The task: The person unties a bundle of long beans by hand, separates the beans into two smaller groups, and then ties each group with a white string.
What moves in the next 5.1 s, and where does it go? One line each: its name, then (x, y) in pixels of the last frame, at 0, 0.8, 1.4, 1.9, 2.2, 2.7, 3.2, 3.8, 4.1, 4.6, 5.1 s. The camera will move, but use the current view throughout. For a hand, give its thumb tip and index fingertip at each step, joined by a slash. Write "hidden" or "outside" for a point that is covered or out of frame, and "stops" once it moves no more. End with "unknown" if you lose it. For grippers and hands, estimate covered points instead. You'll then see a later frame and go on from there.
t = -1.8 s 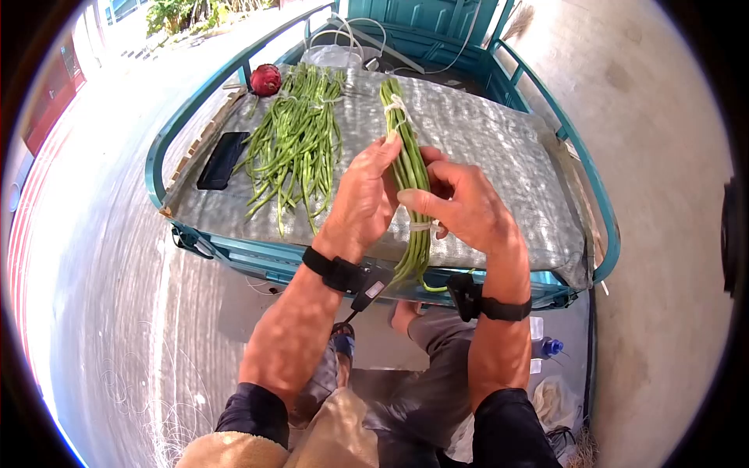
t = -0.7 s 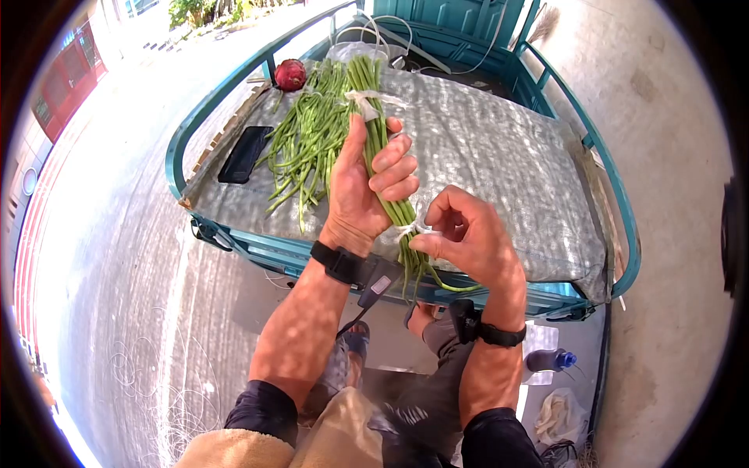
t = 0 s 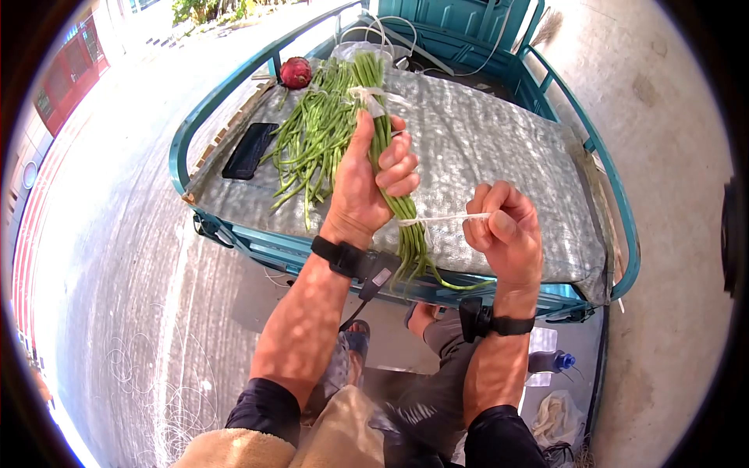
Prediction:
bundle of long beans: (386, 173) (394, 180) (399, 184) (399, 189) (403, 190) (411, 179) (444, 192) (452, 200) (440, 194) (452, 196) (429, 204)
white string: (445, 218) (408, 229) (410, 232) (410, 232) (414, 235) (531, 203) (494, 215) (481, 220) (476, 229) (508, 223) (544, 224)
white string: (367, 96) (375, 105) (391, 111) (385, 119) (393, 119) (418, 114) (470, 144) (492, 166) (486, 164) (503, 166) (544, 195)
left hand: (357, 111)/(399, 124) (366, 118)/(404, 130) (385, 125)/(415, 141) (381, 129)/(410, 143) (391, 130)/(416, 148) (408, 130)/(439, 153) (448, 151)/(466, 176) (477, 190)/(474, 194) (466, 180)/(459, 185) (454, 164)/(481, 192) (460, 182)/(449, 205)
right hand: (502, 217)/(487, 219) (423, 231)/(429, 222) (428, 233)/(436, 224) (424, 236)/(432, 228) (426, 240)/(435, 235) (553, 192)/(556, 186) (504, 186)/(504, 185) (486, 186)/(488, 192) (496, 198)/(495, 203) (534, 193)/(533, 198) (579, 201)/(576, 206)

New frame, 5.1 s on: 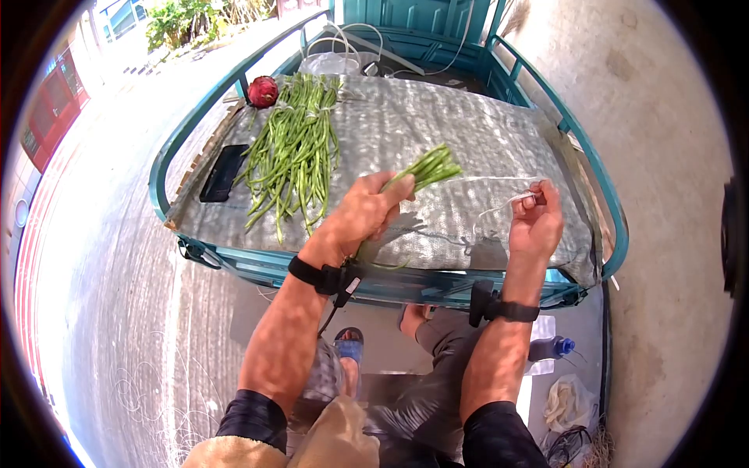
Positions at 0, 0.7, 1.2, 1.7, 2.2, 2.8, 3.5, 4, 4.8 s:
bundle of long beans: (386, 205) (373, 203) (363, 202) (371, 196) (407, 196) (441, 212) (633, 245) (463, 204) (463, 204)
white string: (496, 208) (492, 213) (585, 198) (573, 229) stops
white string: (491, 179) (511, 193) (589, 190) (574, 223) stops
left hand: (413, 178)/(409, 203) (378, 153)/(392, 174) (367, 144)/(389, 165) (376, 143)/(401, 158) (437, 181)/(440, 169) (461, 233)/(436, 152) (438, 242)/(434, 223) (430, 234)/(424, 220) (399, 204)/(393, 198)
right hand: (548, 182)/(545, 187) (520, 177)/(517, 181) (603, 196)/(602, 196) (612, 224)/(622, 210) (455, 189)/(423, 207) (460, 179)/(447, 182) (664, 168)/(658, 188) (480, 155)/(498, 138) (473, 168)/(475, 165)

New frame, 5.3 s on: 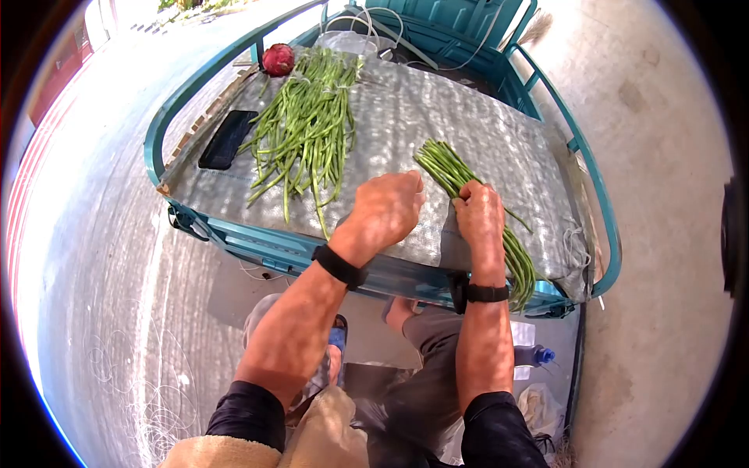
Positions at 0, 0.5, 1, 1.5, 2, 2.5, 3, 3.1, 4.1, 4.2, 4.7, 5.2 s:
small bunch of long beans: hidden hidden (438, 187) (430, 187) (426, 187) (427, 188) (426, 187) (426, 187) (402, 190) stops
left hand: (420, 197)/(414, 191) (423, 192)/(418, 187) (431, 162)/(431, 155) (421, 159)/(415, 152) (418, 152)/(415, 152) (430, 160)/(420, 154) (431, 162)/(421, 155) (431, 161)/(423, 155) (402, 153)/(410, 148) (404, 154)/(411, 149) (403, 155)/(410, 151) (407, 161)/(415, 159)
right hand: (461, 201)/(466, 196) (462, 187)/(465, 193) (444, 195)/(442, 202) (435, 198)/(437, 208) (429, 203)/(432, 210) (426, 208)/(429, 214) (424, 205)/(424, 214) (423, 206)/(423, 215) (473, 199)/(478, 195) (480, 200)/(486, 194) (473, 200)/(479, 196) (467, 184)/(474, 186)

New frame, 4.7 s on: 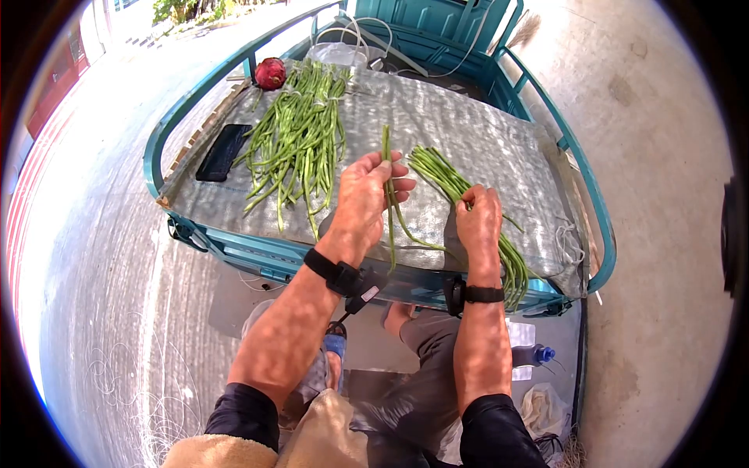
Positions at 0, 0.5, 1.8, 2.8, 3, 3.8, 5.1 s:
left hand: (390, 161)/(397, 157) (394, 166)/(401, 164) (383, 163)/(391, 157) (381, 152)/(398, 152) (387, 159)/(402, 163) (398, 168)/(410, 171) (389, 157)/(405, 157)
right hand: (463, 203)/(469, 198) (454, 186)/(461, 188) (406, 221)/(410, 222) (425, 202)/(425, 201) (478, 188)/(479, 182) (468, 184)/(471, 177) (419, 232)/(416, 225)

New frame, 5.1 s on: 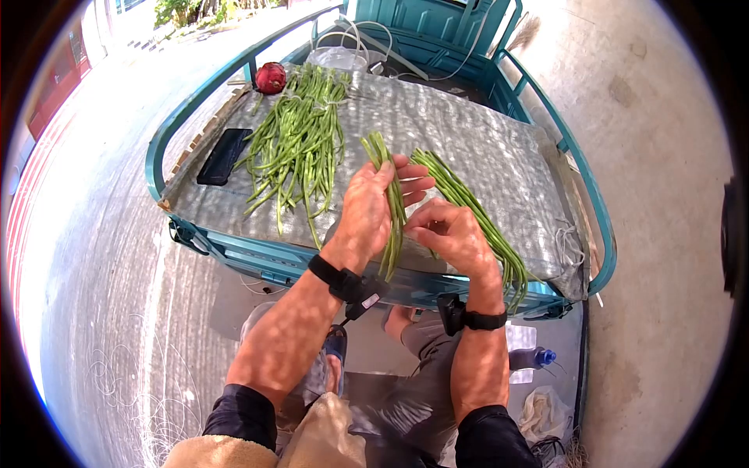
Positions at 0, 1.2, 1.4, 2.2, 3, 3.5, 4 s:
small bunch of long beans: (394, 204) (378, 203) (381, 203) stops
left hand: (386, 160)/(403, 160) (357, 147)/(372, 147) (362, 149)/(377, 148) (371, 161)/(384, 161) (379, 168)/(395, 170) (377, 165)/(393, 166) (374, 165)/(388, 164)
right hand: (416, 235)/(414, 228) (421, 235)/(427, 229) (457, 212)/(466, 205) (474, 196)/(479, 197) (456, 191)/(464, 191) (428, 219)/(434, 216) (426, 229)/(429, 228)

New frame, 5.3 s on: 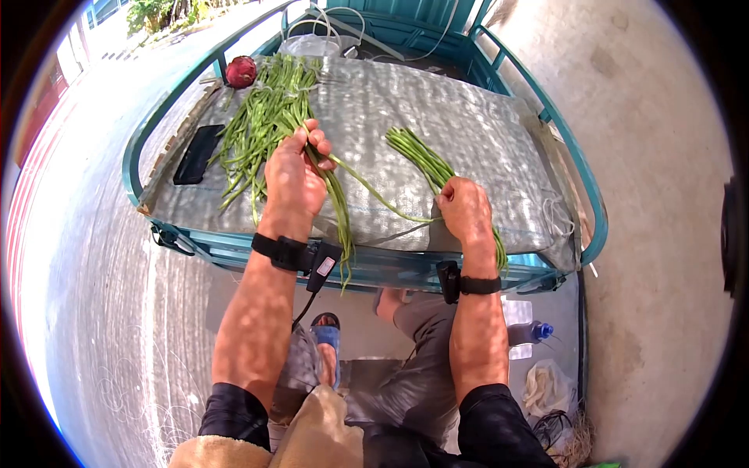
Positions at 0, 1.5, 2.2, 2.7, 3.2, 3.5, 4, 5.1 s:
small bunch of long beans: (332, 190) (346, 188) (346, 184) (357, 182) (350, 182) (340, 186) (342, 190) (345, 192)
left hand: (301, 127)/(314, 123) (333, 146)/(346, 146) (337, 137)/(351, 137) (350, 136)/(366, 137) (335, 133)/(352, 132) (318, 131)/(332, 128) (326, 135)/(343, 135) (333, 138)/(348, 140)
right hand: (441, 196)/(449, 198) (390, 232)/(396, 226) (394, 236)/(400, 231) (375, 202)/(380, 197) (360, 228)/(366, 220) (356, 254)/(358, 244) (440, 184)/(449, 180) (452, 188)/(457, 182)

